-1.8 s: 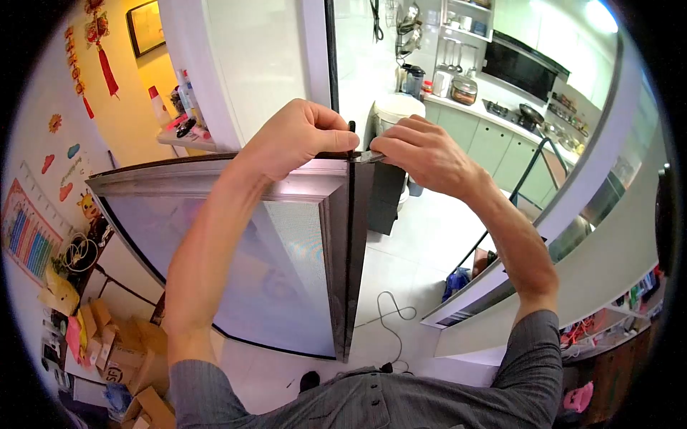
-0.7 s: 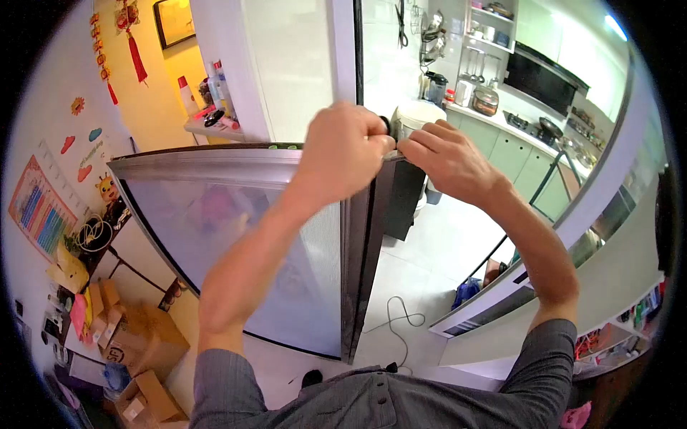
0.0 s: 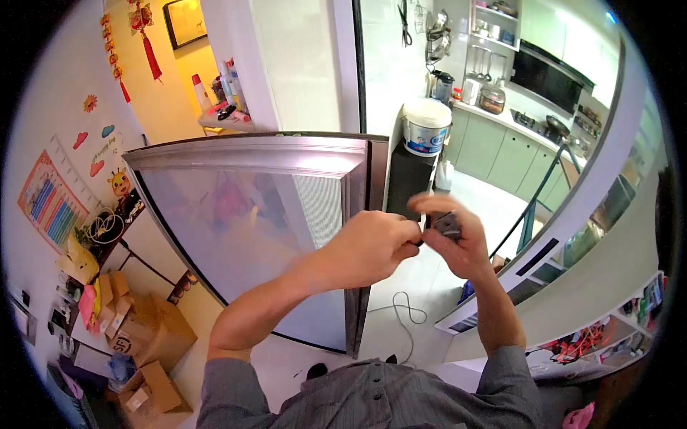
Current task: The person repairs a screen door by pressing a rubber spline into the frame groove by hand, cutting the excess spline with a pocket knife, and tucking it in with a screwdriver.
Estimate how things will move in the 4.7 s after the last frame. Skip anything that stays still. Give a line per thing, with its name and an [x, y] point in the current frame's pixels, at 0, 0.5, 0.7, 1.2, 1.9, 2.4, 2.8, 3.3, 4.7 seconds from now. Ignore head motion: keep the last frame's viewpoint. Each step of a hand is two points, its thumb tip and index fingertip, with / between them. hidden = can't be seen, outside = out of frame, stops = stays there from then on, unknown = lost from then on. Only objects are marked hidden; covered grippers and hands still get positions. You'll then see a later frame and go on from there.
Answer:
metal-framed screen door: [268, 231] [278, 232] [277, 230] [272, 239] [244, 222] [259, 231] [261, 247] [259, 254] [259, 269]
pocket knife: [445, 224] [467, 269] [464, 277] [413, 300] [421, 341] [373, 406] outside outside [254, 424]
short black rubber spline piece: [419, 242] [440, 275] [440, 278] [406, 286] [429, 327] [374, 399] outside outside [256, 420]
left hand: [413, 252]/[410, 243] [366, 142]/[362, 131] [363, 140]/[359, 132] [360, 134]/[342, 127] [321, 137]/[320, 139] [368, 153]/[349, 136] [373, 179]/[362, 130] [371, 183]/[366, 131] [374, 186]/[351, 146]
right hand: [427, 232]/[426, 215] [452, 278]/[453, 284] [451, 283]/[450, 287] [403, 298]/[407, 296] [415, 332]/[417, 334] [367, 399]/[366, 401] outside outside [247, 418]/[246, 420]

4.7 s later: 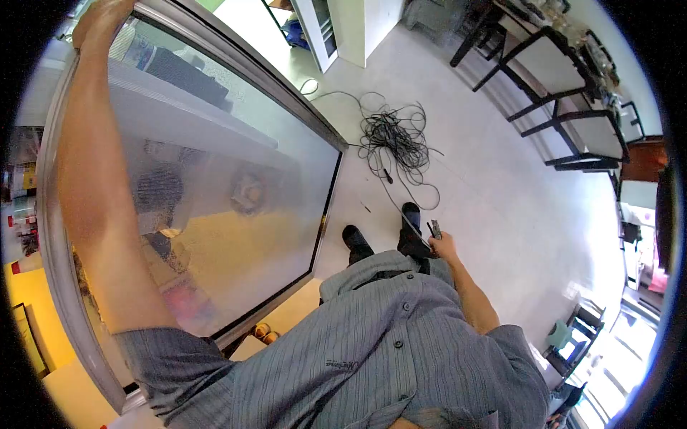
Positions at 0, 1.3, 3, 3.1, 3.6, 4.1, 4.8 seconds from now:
metal-framed screen door: [215, 182] [219, 190] [226, 194] stops
pocket knife: [436, 230] [463, 191] [487, 237] [509, 229] [547, 196] [560, 113] [569, 58]
short black rubber spline piece: [429, 227] [458, 189] hidden hidden hidden hidden hidden
left hand: outside/[112, 13] outside/[96, 9] [322, 119]/[312, 113] [392, 172]/[382, 169] [476, 152]/[467, 152] [508, 25]/[503, 23] [509, 14]/[506, 12]
right hand: [429, 238]/[432, 240] [460, 200]/[462, 203] [485, 240]/[486, 240] [506, 232]/[506, 233] [545, 197]/[542, 200] [561, 114]/[557, 117] [568, 57]/[564, 57]

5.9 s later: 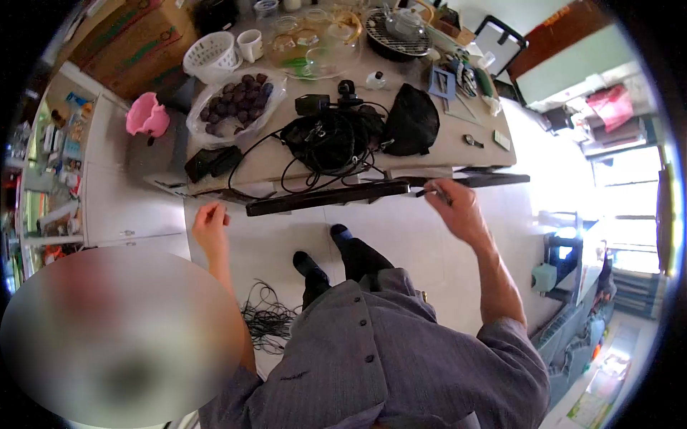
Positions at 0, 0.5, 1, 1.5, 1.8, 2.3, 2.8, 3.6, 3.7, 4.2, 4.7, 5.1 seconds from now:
pocket knife: [438, 194] [441, 139] [441, 115] hidden hidden hidden hidden hidden hidden hidden hidden hidden
short black rubber spline piece: [422, 193] hidden hidden hidden hidden hidden [304, 357] hidden hidden hidden hidden hidden
black-handled screwdriver: [284, 349] [284, 349] [284, 349] [284, 349] [284, 349] [284, 349] [284, 349] [311, 399] [304, 413] outside outside outside
left hand: [220, 207]/[220, 206] [311, 305]/[310, 305] [376, 304]/[374, 305] [382, 361]/[380, 358] [373, 391]/[371, 388] [369, 407]/[368, 406] [339, 402]/[339, 403] [315, 411]/[317, 410] [293, 421]/[294, 419] outside outside outside
right hand: [428, 196]/[431, 187] [450, 136]/[448, 130] [438, 126]/[444, 124] [445, 107]/[443, 95] [379, 243]/[373, 230] [310, 360]/[312, 354] [302, 353]/[298, 351] [317, 398]/[314, 391] [310, 412]/[305, 406] outside [266, 422]/[255, 422] outside

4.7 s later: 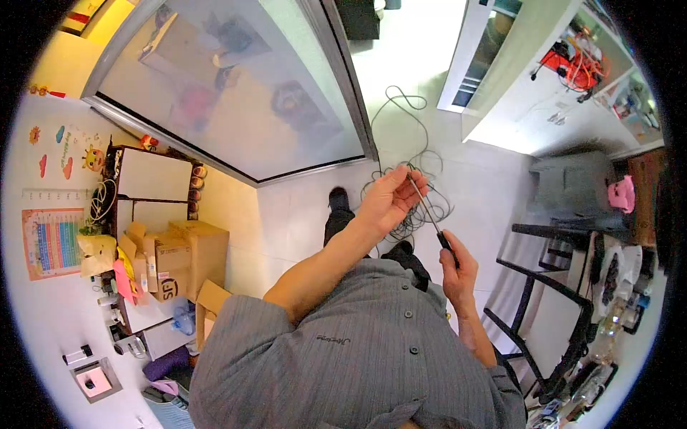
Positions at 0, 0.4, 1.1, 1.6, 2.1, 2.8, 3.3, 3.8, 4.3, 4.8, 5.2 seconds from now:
black-handled screwdriver: [436, 226] [429, 193] [357, 52] [329, 25] [325, 10] [323, 6] [322, 7] [324, 5] [324, 4] [322, 3] outside
left hand: [397, 165]/[407, 171] [396, 127]/[401, 134] [332, 18]/[342, 21] outside outside outside outside outside outside outside outside
right hand: [444, 252]/[445, 233] [438, 216]/[438, 196] [365, 75]/[364, 53] [328, 39]/[328, 23] [319, 23]/[318, 6] [318, 20]/[319, 4] [319, 22]/[319, 5] [323, 20]/[322, 3] [324, 18]/[324, 1] [319, 16]/[319, 0] [318, 13]/outside

